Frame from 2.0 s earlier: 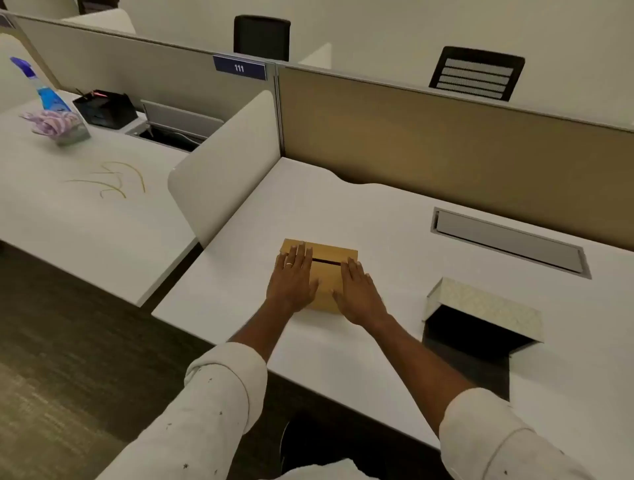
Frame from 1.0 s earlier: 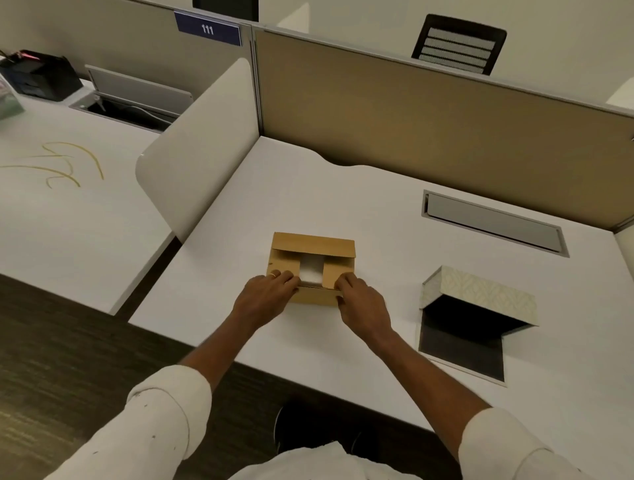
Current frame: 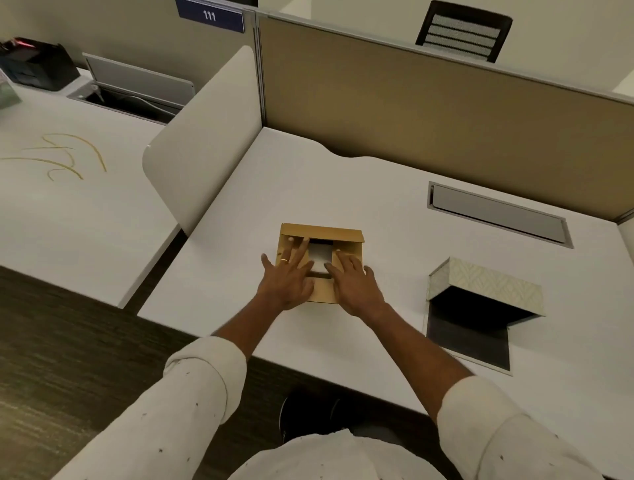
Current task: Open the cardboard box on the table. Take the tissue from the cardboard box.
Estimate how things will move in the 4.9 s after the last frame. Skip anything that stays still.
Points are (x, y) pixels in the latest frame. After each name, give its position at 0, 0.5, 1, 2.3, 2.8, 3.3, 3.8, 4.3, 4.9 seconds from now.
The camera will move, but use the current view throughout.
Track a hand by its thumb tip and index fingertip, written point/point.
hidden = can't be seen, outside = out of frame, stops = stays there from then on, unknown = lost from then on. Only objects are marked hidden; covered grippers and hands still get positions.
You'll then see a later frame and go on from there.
brown cardboard box: (320, 263) (339, 262) (345, 255) (335, 265) (328, 258) stops
stack of white tissues: (320, 260) (320, 260) (320, 260) (320, 260) (329, 270) (328, 272) (331, 276) (327, 280) (325, 284)
left hand: (314, 281)/(311, 260) (332, 273)/(314, 228) (293, 271)/(304, 248) (312, 295)/(314, 230) (320, 262)/(317, 240) (324, 278)/(321, 263) (315, 271)/(312, 253) (309, 283)/(316, 247) (311, 290)/(317, 259)
right hand: (333, 281)/(329, 265) (345, 285)/(341, 264) (373, 270)/(364, 249) (361, 294)/(348, 230) (348, 251)/(349, 242) (333, 267)/(334, 254) (331, 275)/(334, 266) (328, 278)/(327, 271) (329, 282)/(324, 262)

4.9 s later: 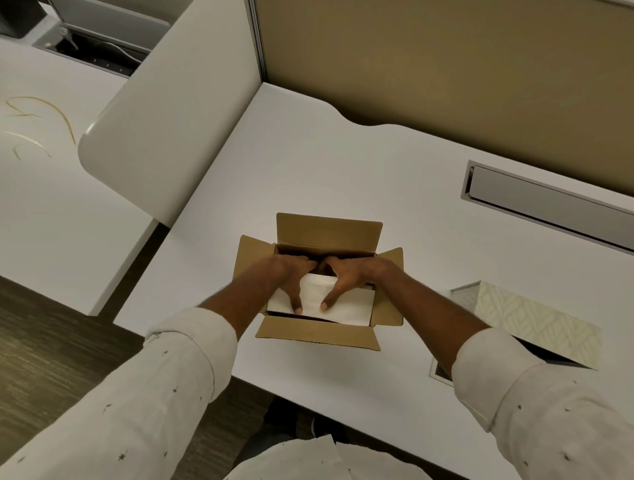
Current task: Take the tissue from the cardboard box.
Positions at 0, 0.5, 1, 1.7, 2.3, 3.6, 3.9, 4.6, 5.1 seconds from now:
stack of white tissues: (321, 299) (311, 297) (311, 299) (320, 293) (316, 295) (314, 301) (313, 315) (377, 352) (505, 427)
left hand: (301, 312)/(314, 267) (296, 315)/(304, 272) (295, 313)/(305, 270) (300, 311)/(312, 265) (296, 307)/(315, 266) (290, 316)/(300, 261) (284, 317)/(287, 261) (320, 291)/(326, 282) (463, 355)/(459, 352)
right hand: (321, 306)/(321, 271) (315, 316)/(315, 279) (329, 321)/(322, 274) (337, 319)/(331, 264) (336, 319)/(332, 266) (335, 316)/(364, 251) (351, 310)/(373, 258) (440, 317)/(412, 309) (560, 431)/(533, 393)

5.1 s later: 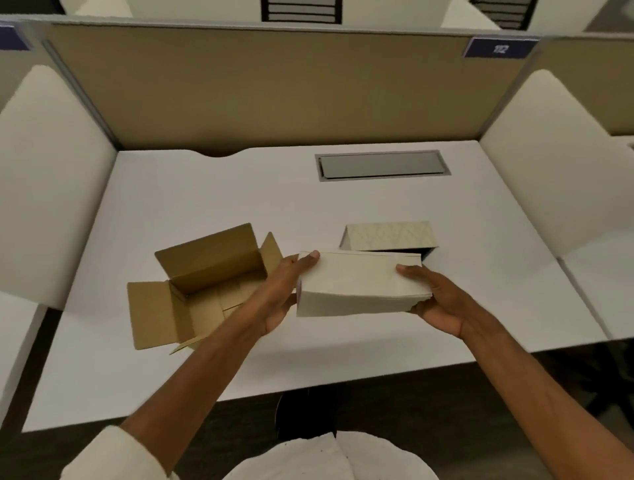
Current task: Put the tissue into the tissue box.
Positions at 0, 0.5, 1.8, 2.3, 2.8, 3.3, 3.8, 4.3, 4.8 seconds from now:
stack of white tissues: (361, 282) (412, 294) (402, 272) (401, 274) (401, 271) (401, 273) (402, 273) (402, 274) (416, 270)
left hand: (317, 252)/(322, 258) (369, 274)/(364, 282) (360, 263)/(358, 269) (361, 271)/(352, 271) (357, 267)/(351, 269) (358, 271)/(351, 270) (358, 271)/(353, 270) (359, 270)/(354, 270) (407, 294)/(396, 269)
right hand: (397, 271)/(386, 265) (440, 280)/(435, 273) (415, 267)/(414, 265) (418, 266)/(418, 266) (418, 267)/(419, 267) (418, 266)/(418, 267) (418, 265)/(418, 266) (418, 265)/(418, 267) (443, 230)/(449, 220)

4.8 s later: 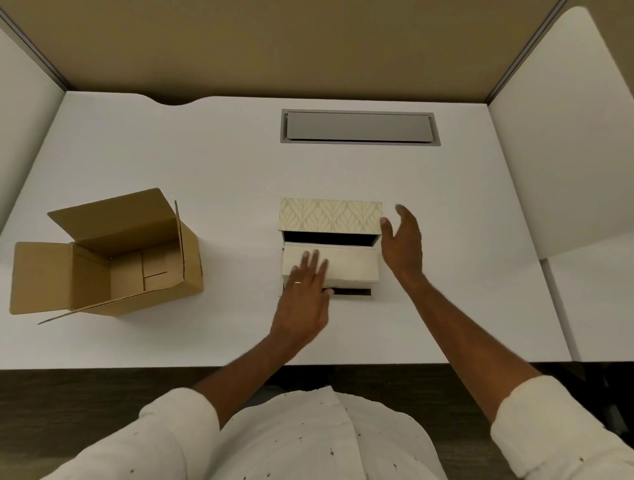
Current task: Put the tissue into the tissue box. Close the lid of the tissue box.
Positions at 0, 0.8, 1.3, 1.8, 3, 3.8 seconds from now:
stack of white tissues: (331, 266) (328, 272) (325, 283) (321, 292) (323, 269) (323, 269)
patterned cream tissue box: (330, 230) (322, 238) (322, 252) (316, 258) (321, 278) (322, 263)
left hand: (328, 289)/(322, 259) (340, 305)/(339, 268) (336, 308)/(338, 273) (311, 301)/(318, 293) (300, 300)/(304, 270) (289, 288)/(308, 264)
right hand: (386, 220)/(400, 207) (348, 250)/(352, 213) (359, 269)/(354, 232) (355, 269)/(354, 232) (362, 321)/(343, 283) (371, 310)/(347, 274)

